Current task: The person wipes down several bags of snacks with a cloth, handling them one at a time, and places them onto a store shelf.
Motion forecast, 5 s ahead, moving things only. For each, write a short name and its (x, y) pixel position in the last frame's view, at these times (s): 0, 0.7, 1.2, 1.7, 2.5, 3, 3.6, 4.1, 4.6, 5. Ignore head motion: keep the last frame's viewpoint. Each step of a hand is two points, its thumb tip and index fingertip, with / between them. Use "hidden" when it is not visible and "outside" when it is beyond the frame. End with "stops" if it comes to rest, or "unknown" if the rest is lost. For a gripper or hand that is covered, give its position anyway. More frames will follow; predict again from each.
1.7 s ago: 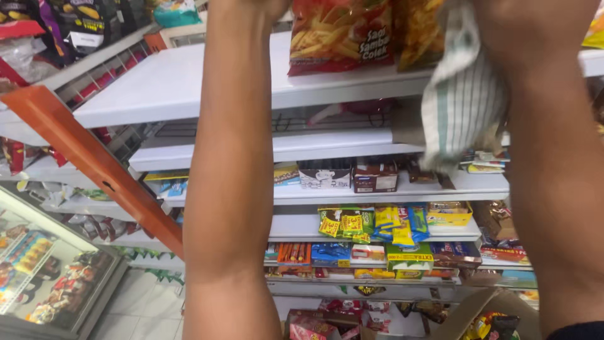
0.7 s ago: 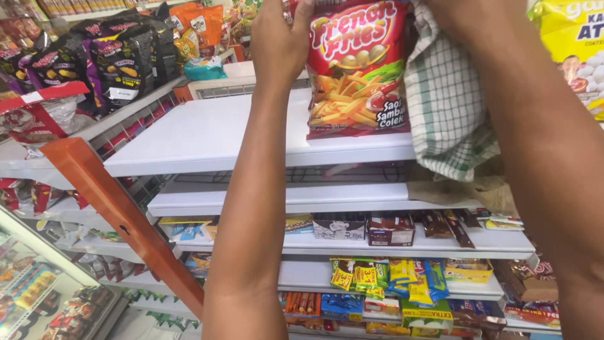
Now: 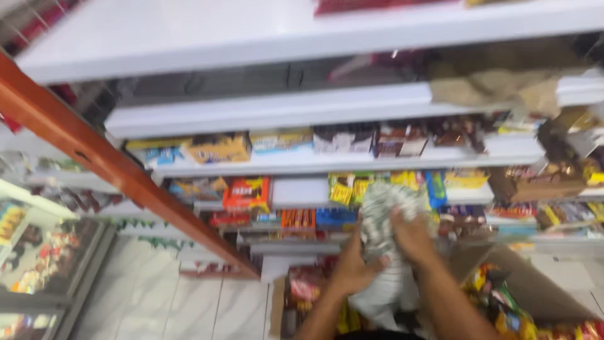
green-checked white cloth: (389, 246) (352, 311) outside outside outside outside outside outside outside outside
yellow and black Twistko snack bag: hidden outside outside outside (514, 339) outside outside outside outside outside
left hand: (385, 254)/(372, 219) (328, 298)/(329, 286) outside outside outside outside/(452, 333) outside outside outside outside
right hand: (395, 208)/(396, 202) (359, 335)/(374, 314) outside outside outside outside outside outside (328, 303)/(318, 309) outside

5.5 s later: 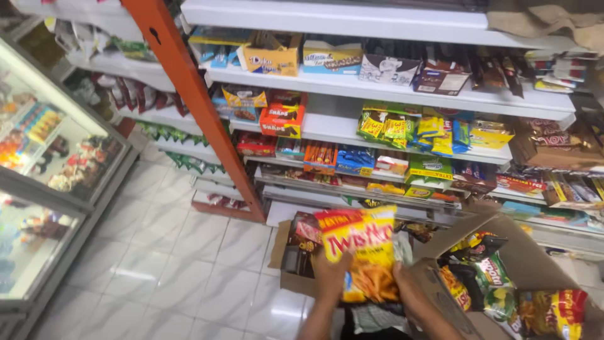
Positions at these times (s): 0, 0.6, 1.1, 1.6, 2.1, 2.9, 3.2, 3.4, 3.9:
green-checked white cloth: (396, 283) (382, 218) (321, 221) (284, 232) (331, 230) (437, 300) (429, 320) (443, 328) (448, 298)
yellow and black Twistko snack bag: (361, 255) (349, 238) (310, 246) (263, 219) (291, 219) (403, 262) (407, 263) (404, 261) (410, 239)
left hand: (349, 247)/(345, 240) (319, 238)/(298, 224) (313, 227)/(323, 217) (275, 205)/(291, 198) (301, 213)/(321, 212) (388, 231)/(406, 233) (380, 237)/(384, 233) (383, 250)/(387, 239) (404, 256)/(394, 239)
right hand: (395, 266)/(383, 262) (363, 247)/(359, 234) (324, 242)/(321, 215) (275, 268)/(278, 227) (302, 257)/(305, 250) (394, 305)/(402, 283) (429, 303)/(426, 290) (436, 307)/(435, 289) (403, 306)/(414, 277)

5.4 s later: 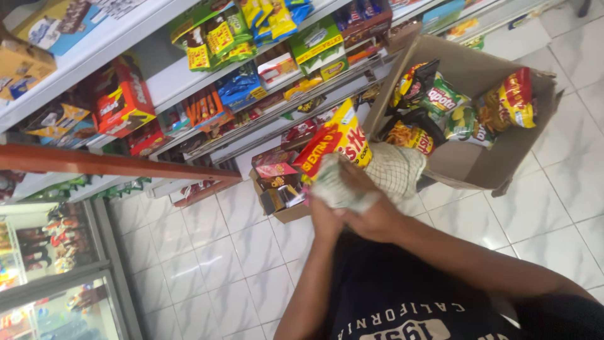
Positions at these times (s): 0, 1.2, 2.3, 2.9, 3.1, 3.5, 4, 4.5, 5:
green-checked white cloth: (373, 178) (381, 188) (322, 241) (261, 263) (234, 282) (291, 233) (330, 200) (317, 143) (296, 156)
yellow and black Twistko snack bag: (335, 151) (331, 166) (294, 217) (259, 236) (271, 237) (299, 241) (294, 192) (322, 197) (265, 198)
left hand: (337, 186)/(319, 166) (330, 193)/(312, 180) (287, 240)/(293, 222) (274, 253)/(269, 243) (286, 250)/(290, 244) (308, 252)/(301, 243) (308, 205)/(303, 197) (342, 200)/(335, 196) (269, 200)/(268, 196)
right hand: (346, 209)/(338, 185) (353, 197)/(354, 189) (322, 206)/(322, 204) (268, 266)/(267, 241) (245, 270)/(238, 231) (296, 194)/(305, 189) (320, 214)/(326, 209) (299, 183)/(291, 165) (322, 196)/(347, 195)

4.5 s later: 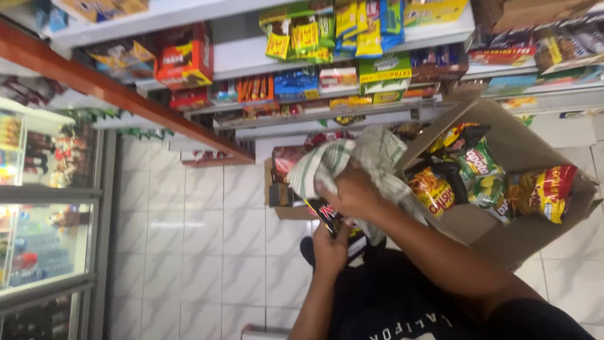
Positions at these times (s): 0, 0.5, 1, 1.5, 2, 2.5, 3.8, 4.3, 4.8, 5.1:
green-checked white cloth: (354, 168) (325, 170) (312, 167) (287, 179) (296, 225) (437, 241) (476, 242) stops
yellow and black Twistko snack bag: (330, 215) (281, 196) (252, 181) (240, 203) (227, 212) (298, 197) (369, 235) (356, 189) (352, 187) (333, 207)
black handheld barcode scanner: (451, 178) (451, 178) (451, 178) (451, 178) (451, 178) (451, 178) (444, 174) (433, 214) (405, 224) (431, 191)
left hand: (348, 226)/(342, 219) (284, 199)/(284, 194) (264, 190)/(274, 182) (227, 213)/(237, 201) (197, 224)/(213, 214) (280, 192)/(286, 187) (356, 235)/(354, 234) (354, 190)/(339, 184) (323, 192)/(334, 184) (337, 221)/(364, 205)
right hand: (318, 195)/(317, 175) (331, 214)/(353, 222) (303, 236)/(294, 209) (277, 185)/(288, 195) (321, 207)/(337, 205) (483, 247)/(501, 251) (437, 192)/(450, 190) (434, 242)/(433, 215) (416, 255)/(406, 226) (432, 208)/(440, 200)

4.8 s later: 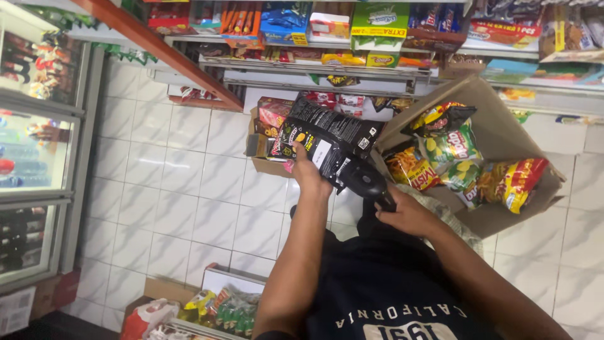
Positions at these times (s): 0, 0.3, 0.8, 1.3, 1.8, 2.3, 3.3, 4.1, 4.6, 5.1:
yellow and black Twistko snack bag: (326, 142) (295, 156) (307, 171) (363, 167) (336, 127) (268, 133) outside hidden hidden hidden
black handheld barcode scanner: (366, 181) (408, 155) (443, 189) hidden hidden hidden hidden hidden hidden hidden
left hand: (295, 142)/(309, 136) (298, 171)/(328, 158) (308, 174)/(337, 187) (367, 177)/(395, 196) (276, 163)/(302, 156) (268, 180)/(251, 143) outside unknown
right hand: (378, 216)/(375, 187) (410, 174)/(421, 168) (443, 192)/(452, 189) (403, 157)/(385, 142) (366, 116)/(362, 101) (284, 94)/(284, 74) outside unknown

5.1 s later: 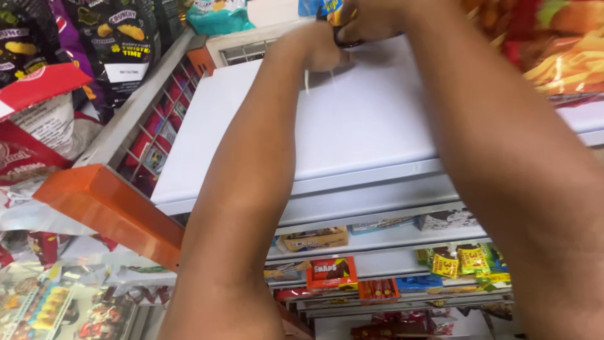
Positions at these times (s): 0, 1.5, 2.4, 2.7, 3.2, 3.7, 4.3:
left hand: (348, 66)/(330, 55) (435, 95)/(422, 89) outside outside outside outside outside
right hand: (355, 39)/(351, 26) outside outside outside outside outside outside

